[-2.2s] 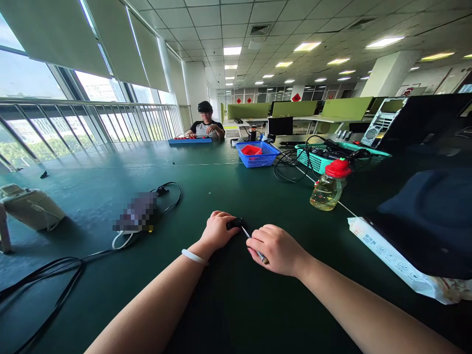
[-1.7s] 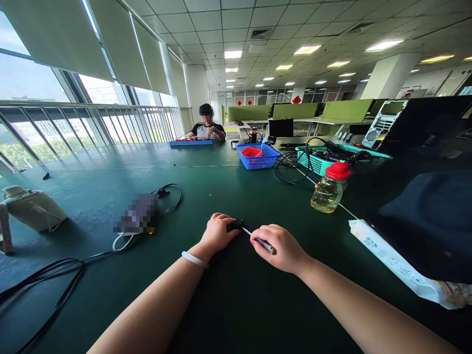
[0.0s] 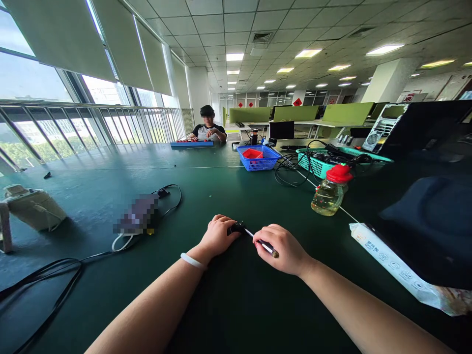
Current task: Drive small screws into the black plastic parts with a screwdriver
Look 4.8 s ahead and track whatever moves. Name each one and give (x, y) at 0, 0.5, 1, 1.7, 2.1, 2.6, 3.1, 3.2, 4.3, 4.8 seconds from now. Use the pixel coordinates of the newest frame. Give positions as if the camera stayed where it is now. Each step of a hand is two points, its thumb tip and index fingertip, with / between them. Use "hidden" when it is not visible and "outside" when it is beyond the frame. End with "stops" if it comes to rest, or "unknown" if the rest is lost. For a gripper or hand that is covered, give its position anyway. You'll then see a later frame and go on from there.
clear-handled screwdriver: (262, 244) (265, 233) (267, 228) stops
black plastic part: (236, 228) (236, 228) (236, 229) (238, 232) (238, 233) (238, 234) (237, 238) (238, 239) stops
left hand: (239, 233)/(239, 226) (238, 234)/(240, 225) (239, 234)/(240, 225) (242, 239)/(244, 228) (242, 239)/(245, 229) (244, 243)/(246, 230) (242, 248)/(246, 235) (242, 252)/(247, 238) (241, 257)/(245, 241) (241, 257)/(246, 242)
right hand: (258, 242)/(256, 246) (261, 231)/(260, 237) (267, 220)/(265, 227) (269, 218)/(268, 225) (272, 218)/(271, 224) (267, 229)/(269, 232) (267, 227)/(268, 228) (266, 225)/(268, 227) (260, 226)/(269, 235) (266, 217)/(272, 228)

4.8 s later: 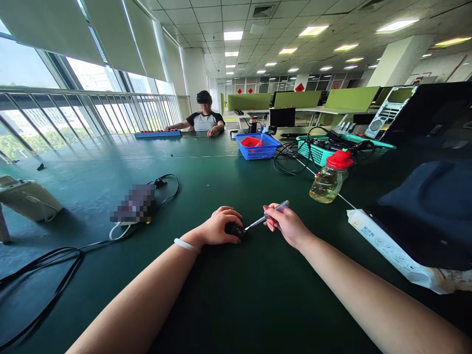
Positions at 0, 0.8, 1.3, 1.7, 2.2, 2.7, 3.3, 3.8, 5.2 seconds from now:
clear-handled screwdriver: (267, 216) (263, 216) (265, 206) (267, 210) (265, 213) stops
right hand: (262, 205)/(269, 215) (268, 203)/(271, 196) (275, 197)/(282, 189) (277, 197)/(279, 190) (272, 202)/(273, 193) (267, 207)/(267, 196) (271, 198)/(274, 194) (271, 199)/(274, 197) (270, 204)/(272, 201)

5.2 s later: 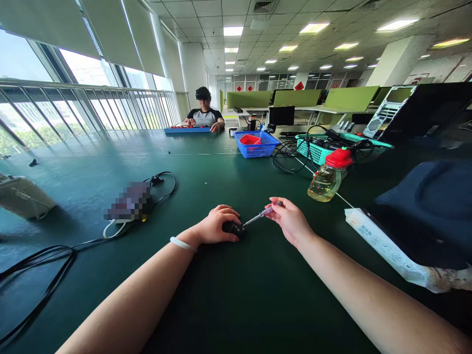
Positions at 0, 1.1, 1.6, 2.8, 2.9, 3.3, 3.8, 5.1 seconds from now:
right hand: (268, 203)/(270, 200) (270, 199)/(275, 199) (275, 195)/(278, 194) (269, 203)/(273, 203) stops

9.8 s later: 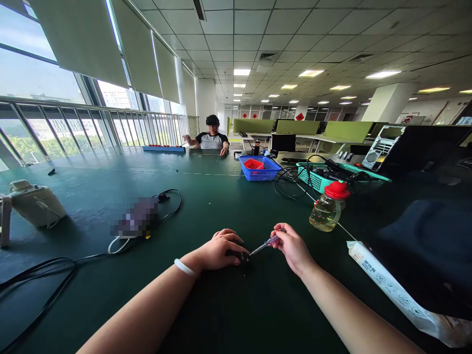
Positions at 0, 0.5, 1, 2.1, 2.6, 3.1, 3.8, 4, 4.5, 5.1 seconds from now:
left hand: (239, 265)/(250, 255) (239, 265)/(249, 255) (239, 265)/(250, 254) (240, 264)/(249, 254) (240, 257)/(244, 245) (241, 261)/(243, 245) stops
right hand: (273, 231)/(276, 229) (273, 231)/(277, 229) (273, 231)/(277, 229) (272, 232)/(275, 230) (272, 227)/(273, 225) (267, 245)/(263, 239) (265, 238)/(261, 226) (267, 236)/(266, 226) (266, 232)/(269, 225) (276, 239)/(277, 228)

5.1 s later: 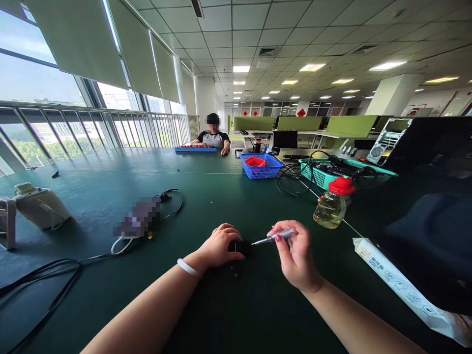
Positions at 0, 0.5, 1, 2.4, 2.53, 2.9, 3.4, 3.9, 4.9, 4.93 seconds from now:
clear-handled screwdriver: (274, 237) (249, 256) (248, 256) (260, 242) (260, 241) (270, 234) (271, 231) (273, 231) stops
black plastic part: (239, 247) (238, 246) (238, 247) (239, 246) (239, 244) (236, 231) (231, 239) hidden hidden hidden
left hand: (244, 261)/(243, 244) (246, 259)/(242, 245) (245, 259)/(243, 244) (244, 258)/(243, 243) (244, 254)/(243, 240) (238, 236)/(232, 230) (232, 242)/(225, 235) (254, 257)/(251, 230) (257, 268)/(260, 244) (257, 266)/(260, 244)
right hand: (279, 237)/(280, 225) (257, 257)/(246, 258) (255, 257)/(245, 258) (261, 241)/(256, 232) (261, 241)/(255, 231) (275, 237)/(275, 229) (274, 232)/(274, 223) (277, 230)/(277, 219) stops

